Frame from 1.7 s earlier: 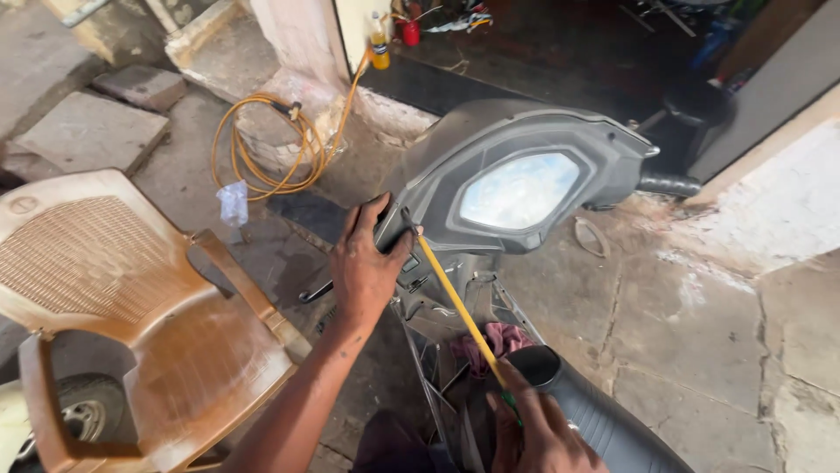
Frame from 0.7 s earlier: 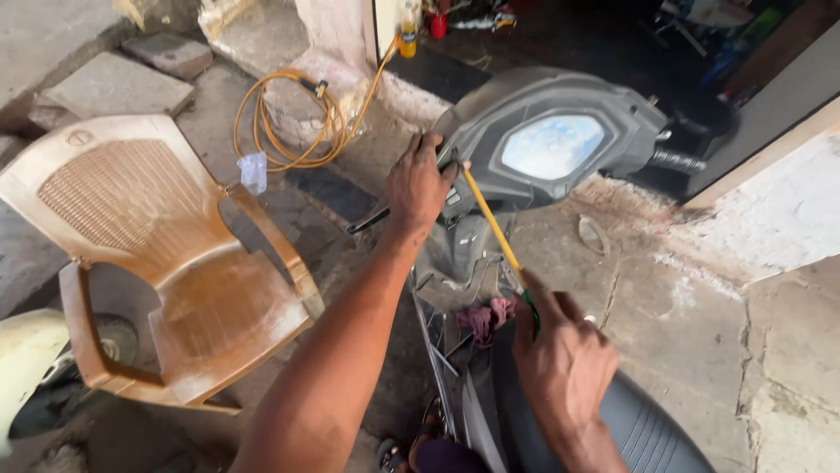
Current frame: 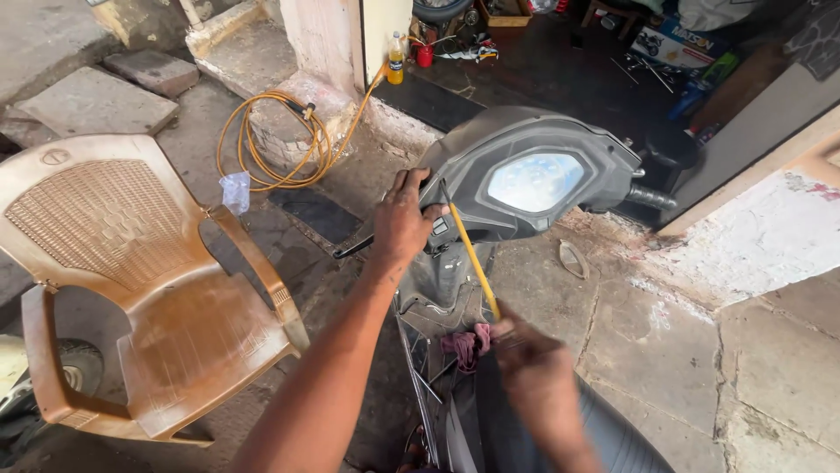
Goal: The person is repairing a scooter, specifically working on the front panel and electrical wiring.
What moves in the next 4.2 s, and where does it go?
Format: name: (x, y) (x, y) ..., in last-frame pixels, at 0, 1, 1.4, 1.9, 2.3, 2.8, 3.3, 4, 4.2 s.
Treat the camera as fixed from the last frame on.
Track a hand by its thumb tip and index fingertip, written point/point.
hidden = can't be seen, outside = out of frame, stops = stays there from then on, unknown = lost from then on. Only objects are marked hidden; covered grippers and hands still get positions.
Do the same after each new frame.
long yellow screwdriver with green handle: (480, 276) (491, 320) (488, 257) (493, 267) (493, 280) (486, 280) (485, 279) (488, 283) (483, 290)
grey scooter handlebar with speedometer: (528, 173) (546, 165) (559, 164) (580, 178) stops
left hand: (446, 208)/(424, 170) (432, 146)/(415, 127) (433, 142)/(410, 126) (431, 162)/(409, 148) (486, 271)/(486, 274) (483, 263)/(483, 267) (479, 254)/(477, 258) (479, 252)/(482, 253) (480, 260)/(478, 260)
right hand: (511, 321)/(508, 301) (522, 363)/(519, 346) (497, 296)/(500, 275) (508, 293)/(508, 274) (504, 314)/(506, 290) (510, 319)/(502, 328) (492, 299)/(491, 310) (483, 288)/(484, 301) (483, 302)/(486, 310)

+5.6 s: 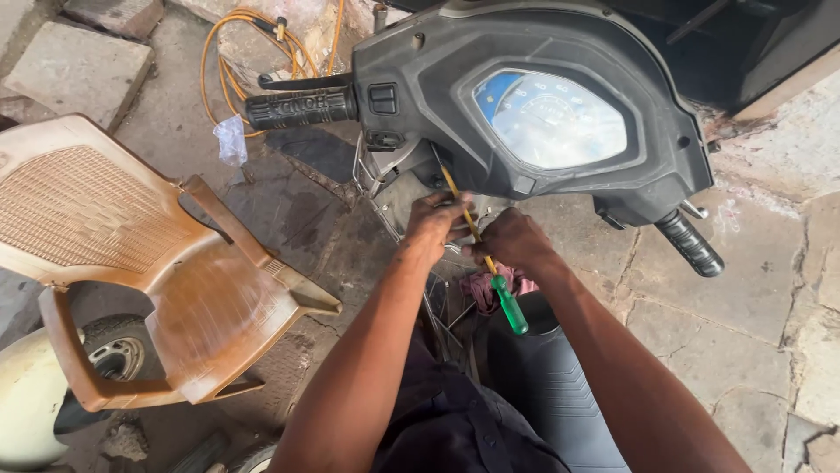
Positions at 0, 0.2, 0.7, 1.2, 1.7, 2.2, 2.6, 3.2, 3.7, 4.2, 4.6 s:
long yellow screwdriver with green handle: (475, 234) (476, 239) (478, 241) (481, 239) (475, 244) (487, 234) (486, 241) (486, 244) (491, 248) (536, 368) (553, 455)
left hand: (469, 197)/(468, 195) (468, 200)/(469, 200) (466, 198)/(471, 201) (467, 202)/(468, 203) (468, 203)/(468, 207) (431, 160)/(424, 142) (424, 155)/(427, 146) (425, 156)/(428, 159) (433, 155)/(431, 153) (454, 234)/(460, 221) (397, 186)/(394, 178)
right hand: (461, 246)/(470, 257) (467, 249)/(478, 255) (471, 250)/(473, 259) (461, 255)/(477, 257) (470, 259)/(487, 256) (467, 246)/(491, 247) (480, 230)/(478, 241) (474, 229)/(471, 237) (451, 225)/(473, 240) (512, 351)/(523, 365) outside/(571, 458)

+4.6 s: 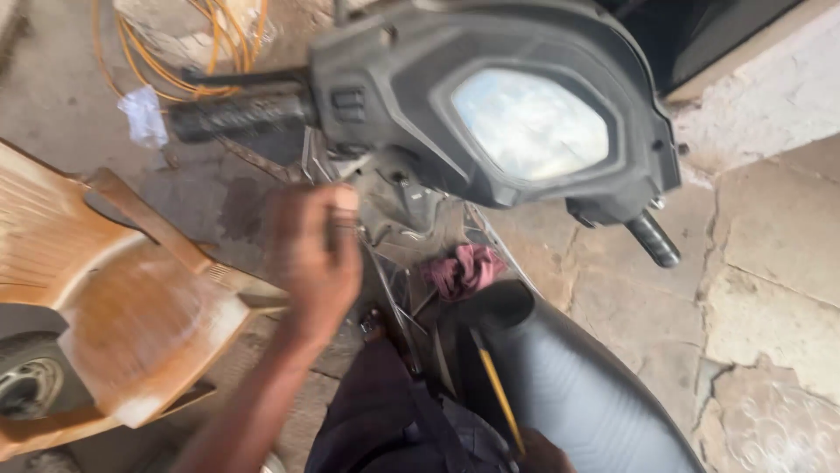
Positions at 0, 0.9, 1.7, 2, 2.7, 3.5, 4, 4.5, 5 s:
long yellow screwdriver with green handle: (513, 427) (594, 266) (575, 212) (574, 205) (576, 210) (575, 206) (582, 206) (563, 211) (559, 213)
grey scooter handlebar with speedometer: (514, 112) (378, 154) (523, 176) stops
left hand: (346, 191)/(342, 182) (409, 345)/(387, 338) (561, 185)/(545, 171) (564, 181)/(553, 175) (560, 189)/(554, 192) (556, 188)/(554, 187) (567, 189)/(560, 192) (558, 195)/(562, 196) (553, 195)/(556, 196)
right hand: (539, 443)/(530, 428) (606, 319)/(610, 279) (602, 264)/(599, 230) (607, 244)/(588, 222) (621, 251)/(592, 252) (605, 248)/(607, 219) (614, 252)/(614, 230) (584, 230)/(566, 231) (568, 228)/(557, 233)

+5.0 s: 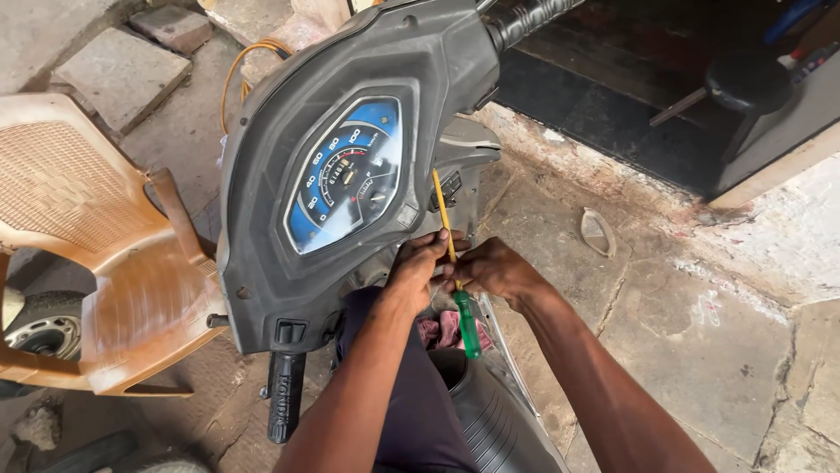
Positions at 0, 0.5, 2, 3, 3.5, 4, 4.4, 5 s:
left hand: (448, 233)/(460, 239) (451, 233)/(455, 239) (458, 239)/(464, 244) (459, 249)/(464, 253) (457, 252)/(461, 259) (462, 256)/(467, 263) (454, 252)/(471, 259) (453, 250)/(458, 258)
right hand: (449, 265)/(446, 272) (453, 257)/(443, 268) (472, 313)/(466, 308) (462, 315)/(481, 296) (464, 307)/(472, 293) (447, 308)/(443, 310) (454, 303)/(451, 309) (453, 301)/(452, 310)

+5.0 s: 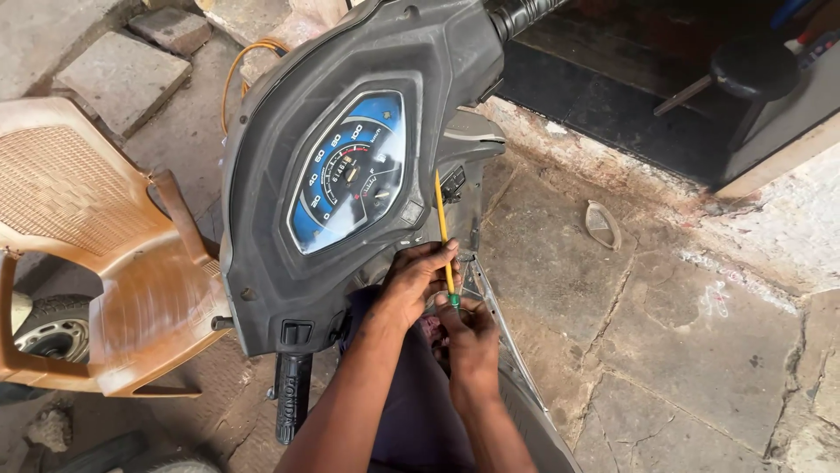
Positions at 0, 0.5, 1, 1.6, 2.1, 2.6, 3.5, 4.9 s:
long yellow screwdriver with green handle: (448, 258) (452, 256) (452, 256) (456, 264) (448, 267) (452, 265) (446, 268) (435, 362)
left hand: (454, 245)/(458, 253) (452, 245)/(457, 250) (451, 246)/(455, 251) (447, 252)/(457, 253) (454, 247)/(465, 251) (448, 247)/(462, 249) (449, 250)/(461, 253) (428, 365)/(445, 370)
right hand: (453, 296)/(453, 306) (458, 294)/(456, 301) (452, 295)/(459, 299) (461, 295)/(445, 308) (467, 301)/(444, 314) (461, 303)/(448, 315) (454, 302)/(445, 314) (440, 144)/(440, 143)

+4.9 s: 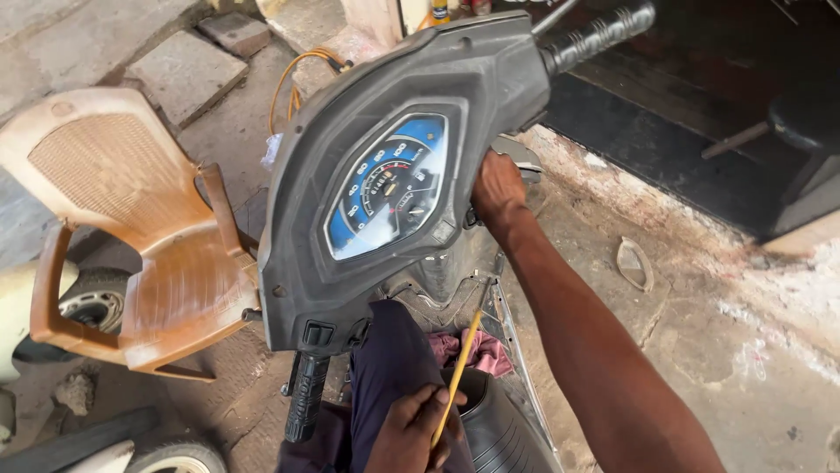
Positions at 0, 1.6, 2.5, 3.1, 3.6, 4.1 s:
long yellow screwdriver with green handle: (451, 392) (278, 145) (411, 105) (368, 120) (358, 112) (371, 113)
grey scooter handlebar with speedometer: (381, 181) (475, 237) (538, 212) stops
left hand: (444, 394)/(460, 402) (291, 116)/(288, 138) (407, 106)/(387, 116) (445, 157)/(437, 171) (433, 175)/(431, 189) (413, 166)/(399, 176)
right hand: (483, 171)/(482, 170) (456, 315)/(488, 327) unknown

